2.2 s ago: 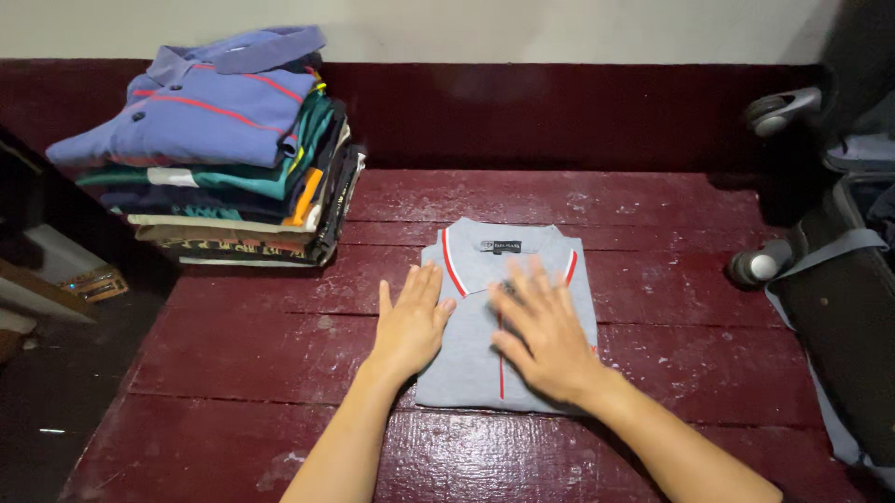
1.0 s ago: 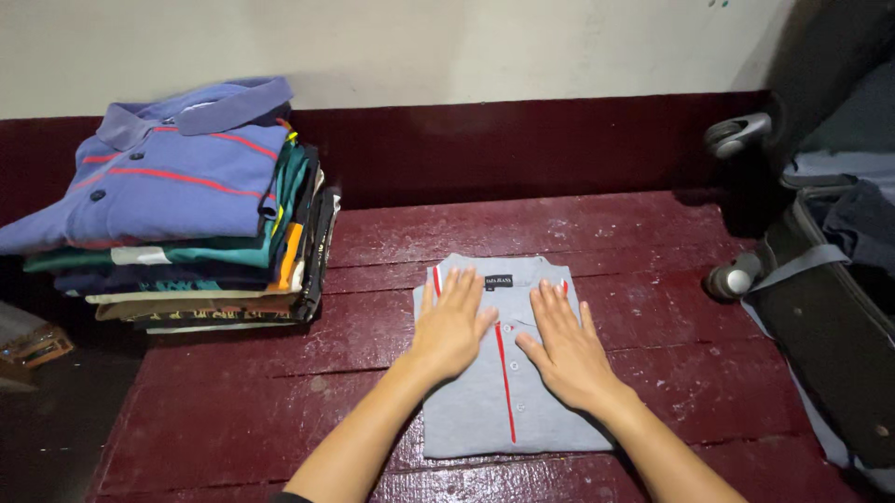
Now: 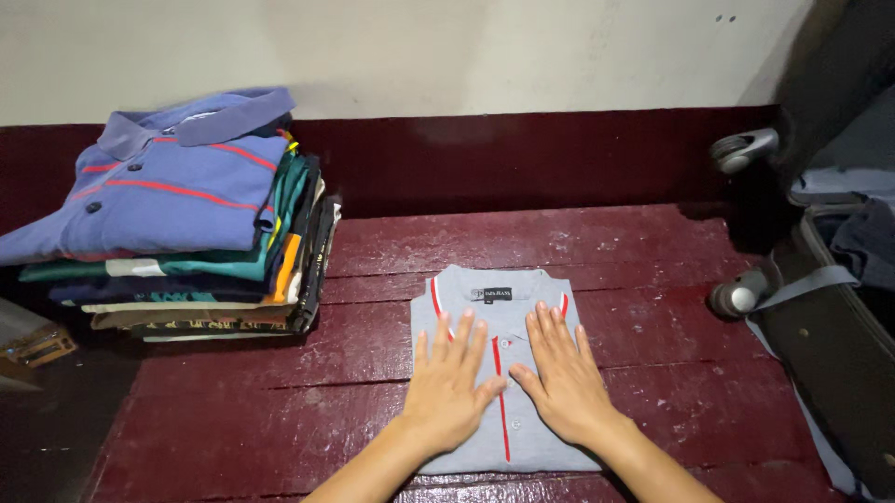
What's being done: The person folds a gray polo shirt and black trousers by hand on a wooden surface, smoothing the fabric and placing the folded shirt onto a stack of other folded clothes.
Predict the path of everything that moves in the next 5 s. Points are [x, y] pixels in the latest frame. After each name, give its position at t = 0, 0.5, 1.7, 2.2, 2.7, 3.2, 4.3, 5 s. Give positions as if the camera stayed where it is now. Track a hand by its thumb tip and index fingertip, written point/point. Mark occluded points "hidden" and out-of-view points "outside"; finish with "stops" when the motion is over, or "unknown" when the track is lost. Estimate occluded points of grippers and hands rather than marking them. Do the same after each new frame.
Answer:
left hand: [500, 379]/[475, 323] [514, 403]/[482, 337] [495, 342]/[470, 295] [542, 389]/[522, 328] [501, 400]/[474, 338] [435, 343]/[422, 315] [549, 319]/[523, 273] [486, 373]/[453, 323]
right hand: [515, 367]/[535, 312] [504, 386]/[519, 327] [538, 339]/[553, 297] [540, 335]/[558, 295] [564, 326]/[589, 296] [585, 323]/[603, 315] [534, 340]/[549, 295] [526, 345]/[545, 301]

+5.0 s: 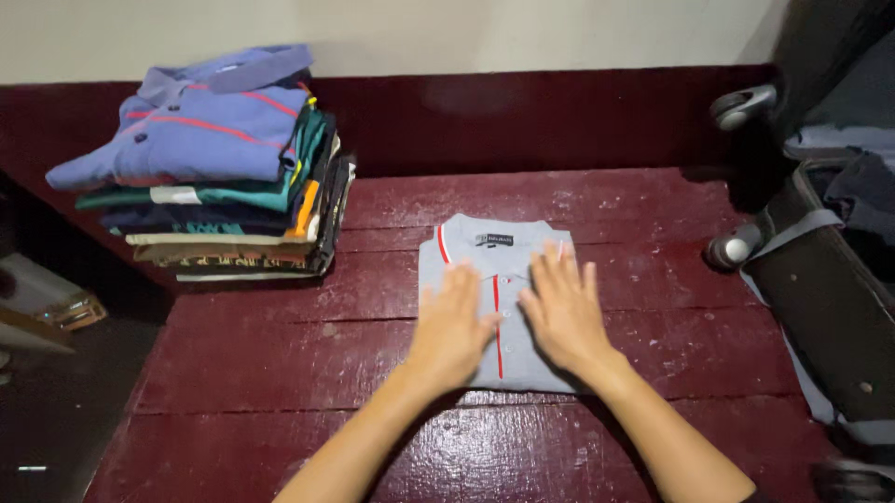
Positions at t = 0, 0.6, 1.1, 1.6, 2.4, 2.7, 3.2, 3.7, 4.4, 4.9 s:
gray polo shirt with red trim: [503, 305] [503, 305] [503, 305] [503, 305] [506, 320] [494, 306] [188, 77] [196, 114] [192, 114] [202, 120]
left hand: [490, 319]/[461, 275] [499, 344]/[472, 294] [483, 342]/[458, 296] [488, 341]/[480, 291] [460, 310]/[436, 302] [447, 285]/[423, 265] [113, 47]/[85, 17] [130, 93]/[121, 80] [126, 98]/[103, 75] [93, 181]/[109, 105]
right hand: [528, 297]/[549, 258] [546, 302]/[569, 261] [566, 282]/[588, 255] [523, 324]/[523, 280] [560, 313]/[584, 303] [553, 273]/[563, 261] [288, 33]/[297, 25] [265, 99]/[312, 56] [285, 121]/[338, 81] [266, 174]/[230, 109]

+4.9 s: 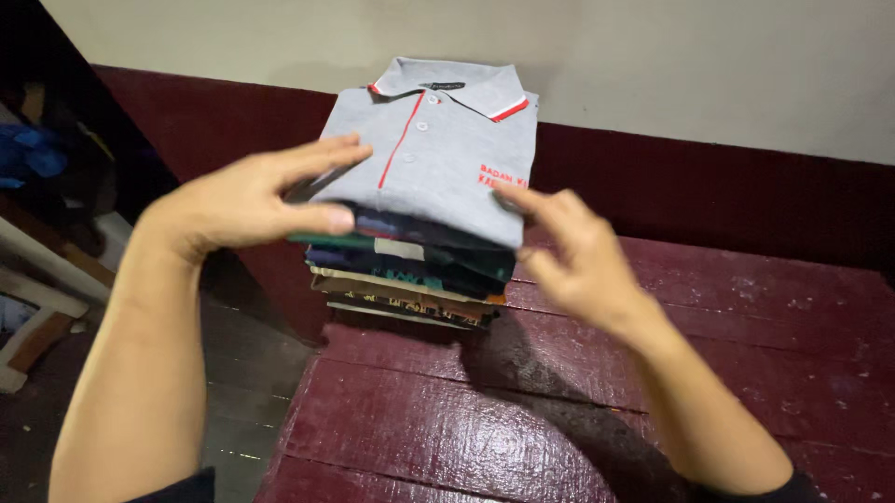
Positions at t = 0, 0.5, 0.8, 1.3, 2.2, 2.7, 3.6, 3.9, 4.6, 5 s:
left hand: [348, 225]/[369, 139] [430, 143]/[430, 117] [431, 148]/[417, 122] [649, 377]/[635, 316] outside/[867, 344] outside outside outside outside outside
right hand: [524, 244]/[516, 170] [435, 199]/[446, 144] [487, 223]/[487, 169] [712, 361]/[738, 327] outside outside outside outside outside outside

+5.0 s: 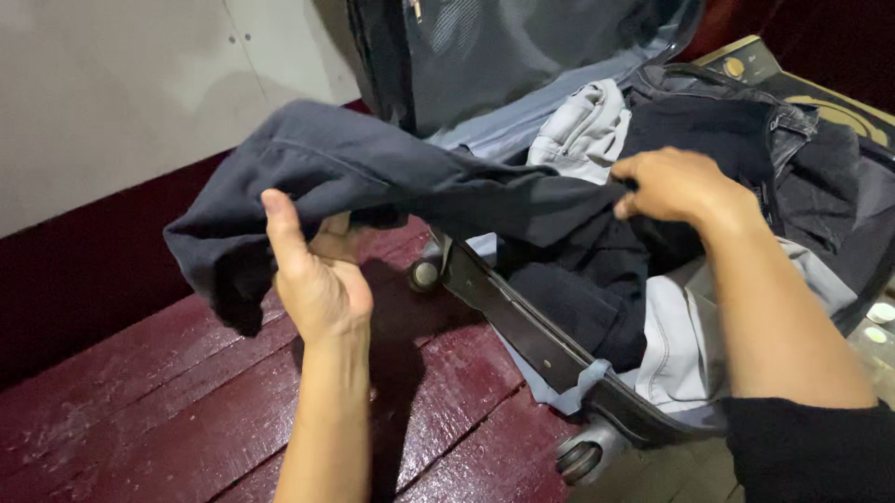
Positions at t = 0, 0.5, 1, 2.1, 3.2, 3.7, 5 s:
black trousers: [545, 193] [455, 162] [361, 191] [186, 424] [182, 436] [146, 492] outside
left hand: [267, 201]/[292, 172] [470, 266]/[446, 207] [268, 254]/[272, 259] [132, 484]/[100, 455] outside outside outside
right hand: [627, 216]/[616, 170] [517, 188]/[503, 152] [434, 399]/[388, 385] [303, 353]/[329, 351] [311, 393]/[303, 390] [361, 328]/[322, 346] [310, 365]/[317, 373]

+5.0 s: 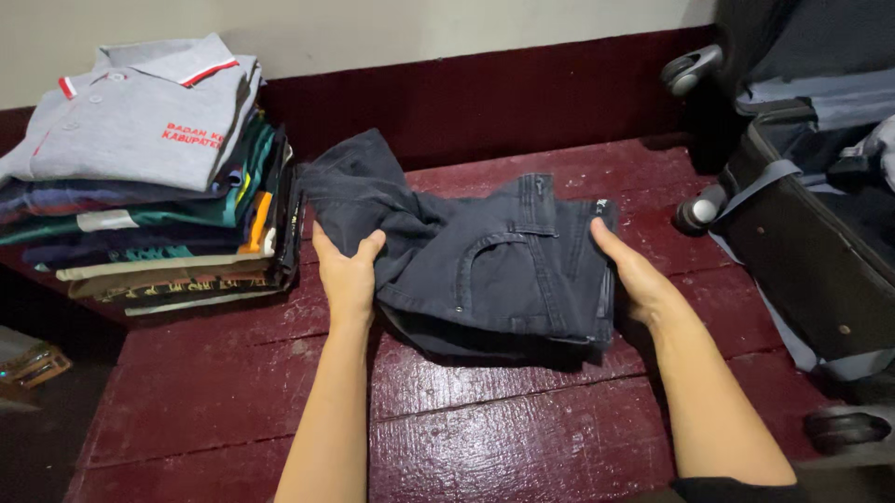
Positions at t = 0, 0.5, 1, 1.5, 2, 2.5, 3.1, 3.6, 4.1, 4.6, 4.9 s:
black trousers: [461, 265] [479, 274] [480, 273] [482, 280] [496, 284] [425, 279] [415, 290] [399, 318] [421, 328] [420, 305] [425, 307]
left hand: [379, 234]/[320, 215] [341, 240]/[356, 219] [365, 256]/[325, 228] [389, 253]/[382, 237] [383, 252]/[359, 238] [183, 379]/[130, 353] [343, 379]/[325, 320] [301, 406]/[284, 342] [420, 290]/[415, 266] [381, 234]/[375, 230] [378, 242]/[381, 222]
right hand: [593, 225]/[569, 243] [573, 271]/[575, 240] [572, 272]/[569, 248] [567, 271]/[555, 254] [589, 265]/[586, 240] [629, 246]/[629, 223] [636, 259]/[635, 244] [652, 232]/[653, 231] [660, 233]/[670, 219] [646, 250]/[647, 240] [652, 233]/[641, 229]

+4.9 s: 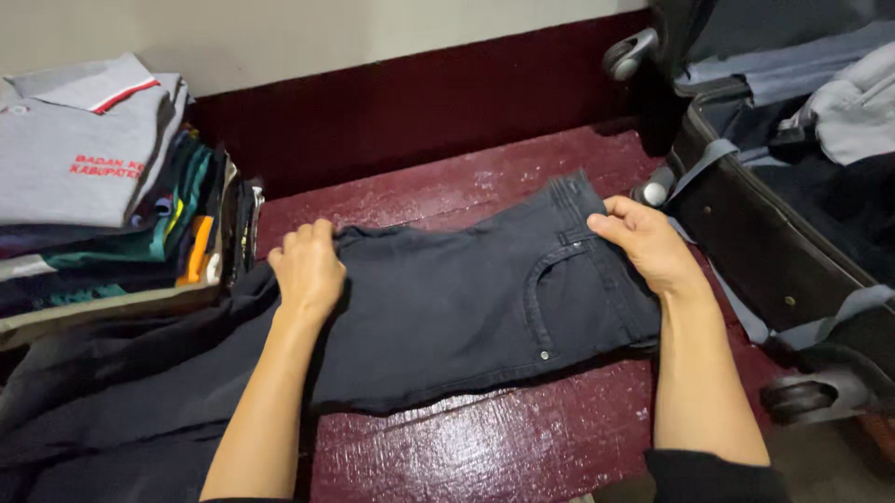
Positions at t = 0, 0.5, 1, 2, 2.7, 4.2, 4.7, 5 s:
black trousers: [378, 321] [357, 317] [357, 317] [326, 329] [326, 329] [326, 329] [354, 368] [355, 367]
left hand: [329, 258]/[330, 237] [469, 367]/[478, 296] [485, 370]/[485, 305] [484, 377]/[489, 320] [402, 360]/[410, 324] [340, 413]/[306, 363] [154, 448]/[146, 410] [196, 441]/[178, 386]
right hand: [596, 230]/[587, 225] [596, 239]/[603, 185] [608, 256]/[605, 216] [520, 279]/[526, 238] [536, 281]/[521, 247] [563, 317]/[507, 284] [599, 400]/[553, 366] [480, 333]/[457, 291]

